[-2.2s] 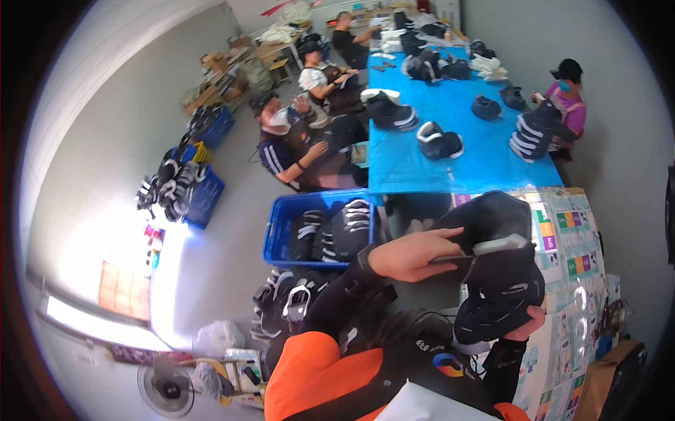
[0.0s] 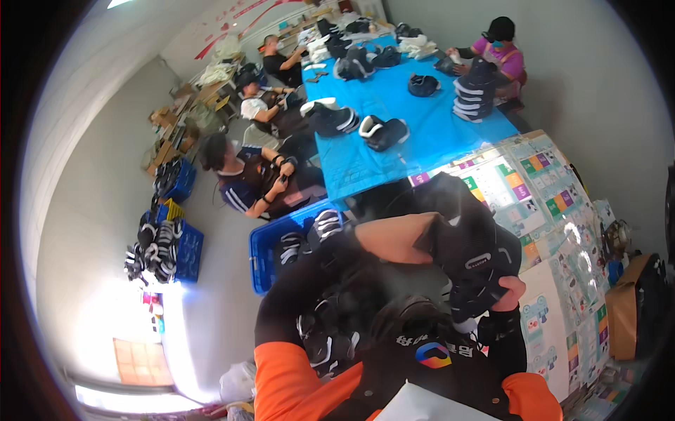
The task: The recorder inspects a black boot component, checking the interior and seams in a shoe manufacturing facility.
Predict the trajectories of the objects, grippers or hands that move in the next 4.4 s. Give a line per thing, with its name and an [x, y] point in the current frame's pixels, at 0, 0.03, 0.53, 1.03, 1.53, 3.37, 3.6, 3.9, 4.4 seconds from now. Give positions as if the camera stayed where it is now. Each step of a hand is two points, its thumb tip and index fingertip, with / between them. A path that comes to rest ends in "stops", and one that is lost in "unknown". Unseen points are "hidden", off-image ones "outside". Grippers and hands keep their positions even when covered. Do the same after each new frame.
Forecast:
black boot upper: [469, 247] [470, 247] [556, 262] [579, 339] [582, 302] [455, 242] [444, 225] [468, 234] [459, 237]
left hand: [434, 259]/[449, 225] [435, 262]/[455, 220] [514, 274]/[526, 245] [561, 323]/[569, 307] [573, 264]/[588, 243] [440, 238]/[439, 226] [438, 223]/[439, 214] [476, 224]/[456, 220] [463, 235]/[459, 215]
right hand: [511, 275]/[488, 245] [511, 275]/[488, 246] [540, 308]/[541, 300] [546, 379]/[563, 357] [567, 352]/[570, 330] [484, 273]/[469, 247] [474, 268]/[463, 254] [489, 257]/[490, 256] [484, 264]/[484, 253]

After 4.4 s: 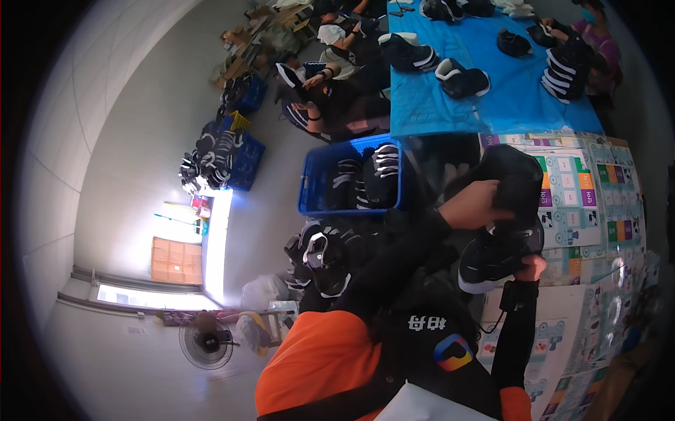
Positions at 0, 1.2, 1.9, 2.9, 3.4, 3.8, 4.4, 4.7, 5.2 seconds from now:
black boot upper: [506, 216] [520, 198] [519, 201] [515, 209] [511, 217] [510, 224] [517, 251] [521, 205] [537, 222]
left hand: [508, 216]/[511, 192] [392, 186]/[356, 152] [377, 193]/[354, 164] [380, 200]/[365, 173] [389, 189]/[389, 171] [472, 208]/[483, 169] [505, 241]/[501, 237] [519, 196]/[521, 190] [543, 216]/[543, 208]
right hand: [523, 256]/[527, 244] [545, 253]/[545, 218] [545, 259]/[548, 222] [540, 270]/[540, 232] [531, 265]/[534, 236] [520, 280]/[534, 250] [530, 290]/[535, 256] [526, 243]/[527, 229] [541, 257]/[544, 237]

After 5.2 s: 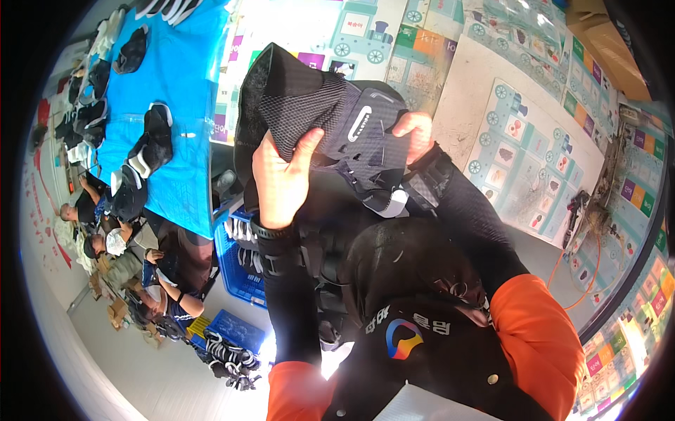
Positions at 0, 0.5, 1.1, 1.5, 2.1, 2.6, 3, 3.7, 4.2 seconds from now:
black boot upper: [329, 126] [341, 126] [341, 128] [343, 127] [340, 129] [335, 134] stops
left hand: [318, 129]/[305, 118] [335, 123]/[321, 115] [325, 117]/[312, 106] [327, 113]/[313, 105] [326, 135]/[308, 128] [317, 152]/[304, 141] [337, 144]/[316, 128] [328, 127]/[302, 113] [318, 127]/[299, 117]
right hand: [392, 121]/[362, 105] [391, 132]/[365, 113] [380, 127]/[360, 112] [378, 135]/[357, 114] [381, 134]/[358, 106] [376, 139]/[359, 110] [396, 141]/[366, 127] [389, 147]/[361, 120] [385, 136]/[357, 117]

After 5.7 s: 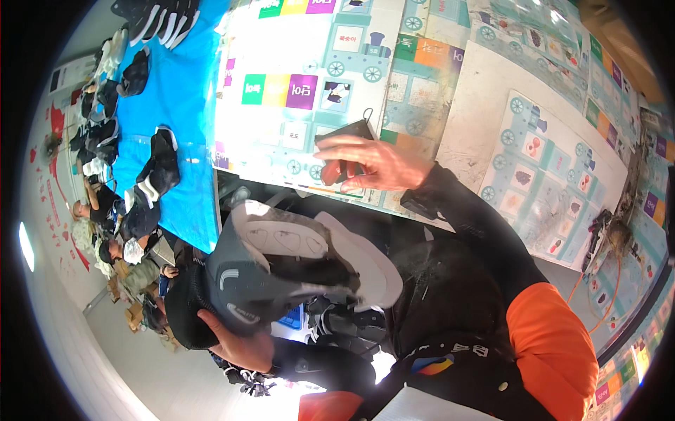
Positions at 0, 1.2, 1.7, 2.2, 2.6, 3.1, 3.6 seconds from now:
black boot upper: [258, 274] [317, 163] [322, 169] [320, 173] [323, 190] [308, 187] [310, 191]
left hand: [202, 307]/[192, 297] [308, 155]/[294, 146] [318, 171]/[309, 159] [304, 176]/[285, 163] [313, 211]/[306, 196] [323, 199]/[287, 178] [328, 203]/[296, 181]
right hand: [348, 174]/[326, 154] [359, 166]/[349, 148] [371, 173]/[366, 154] [362, 180]/[357, 161] [391, 157]/[369, 172] [357, 201]/[337, 173] [355, 213]/[339, 177]

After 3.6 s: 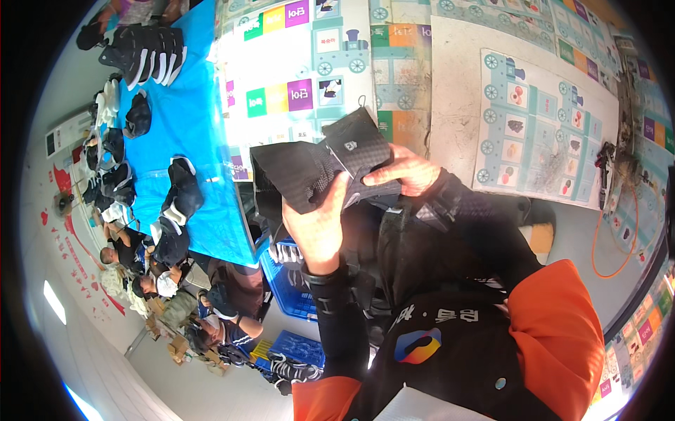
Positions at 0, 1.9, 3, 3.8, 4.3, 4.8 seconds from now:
black boot upper: [325, 168] [324, 182] [332, 163] [339, 146] [349, 148] [352, 148]
left hand: [341, 172]/[311, 161] [320, 196]/[310, 188] [341, 179]/[319, 190] [362, 147]/[348, 156] [352, 146]/[344, 147] [359, 146]/[342, 131]
right hand: [367, 180]/[348, 155] [380, 196]/[361, 174] [380, 185]/[368, 175] [396, 152]/[375, 129] [390, 153]/[373, 135] [391, 152]/[375, 137]

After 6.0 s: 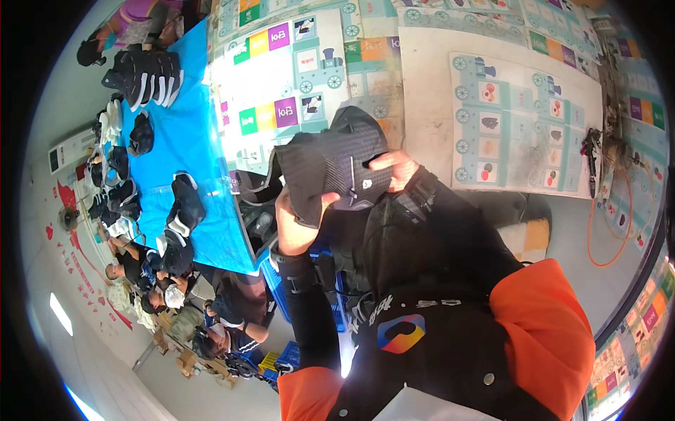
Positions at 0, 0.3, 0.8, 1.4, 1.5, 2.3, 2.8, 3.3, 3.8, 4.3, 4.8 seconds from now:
black boot upper: [329, 166] [312, 177] [317, 160] [310, 162] [321, 154] [328, 139] [325, 138] [324, 137] [318, 138] [320, 153] [319, 153]
left hand: [329, 191]/[316, 179] [320, 219]/[293, 182] [314, 170]/[298, 163] [327, 194]/[308, 191] [332, 181]/[313, 173] [331, 158]/[319, 161] [329, 151]/[311, 140] [330, 156]/[317, 152] [330, 155]/[311, 139] [313, 189]/[288, 158] [344, 167]/[310, 150]
right hand: [372, 158]/[350, 150] [352, 187]/[340, 173] [362, 184]/[348, 162] [352, 186]/[339, 169] [362, 178]/[348, 161] [365, 162]/[353, 143] [364, 159]/[353, 141] [362, 156]/[352, 132] [357, 150]/[343, 131] [363, 158]/[345, 138] [358, 180]/[343, 154]

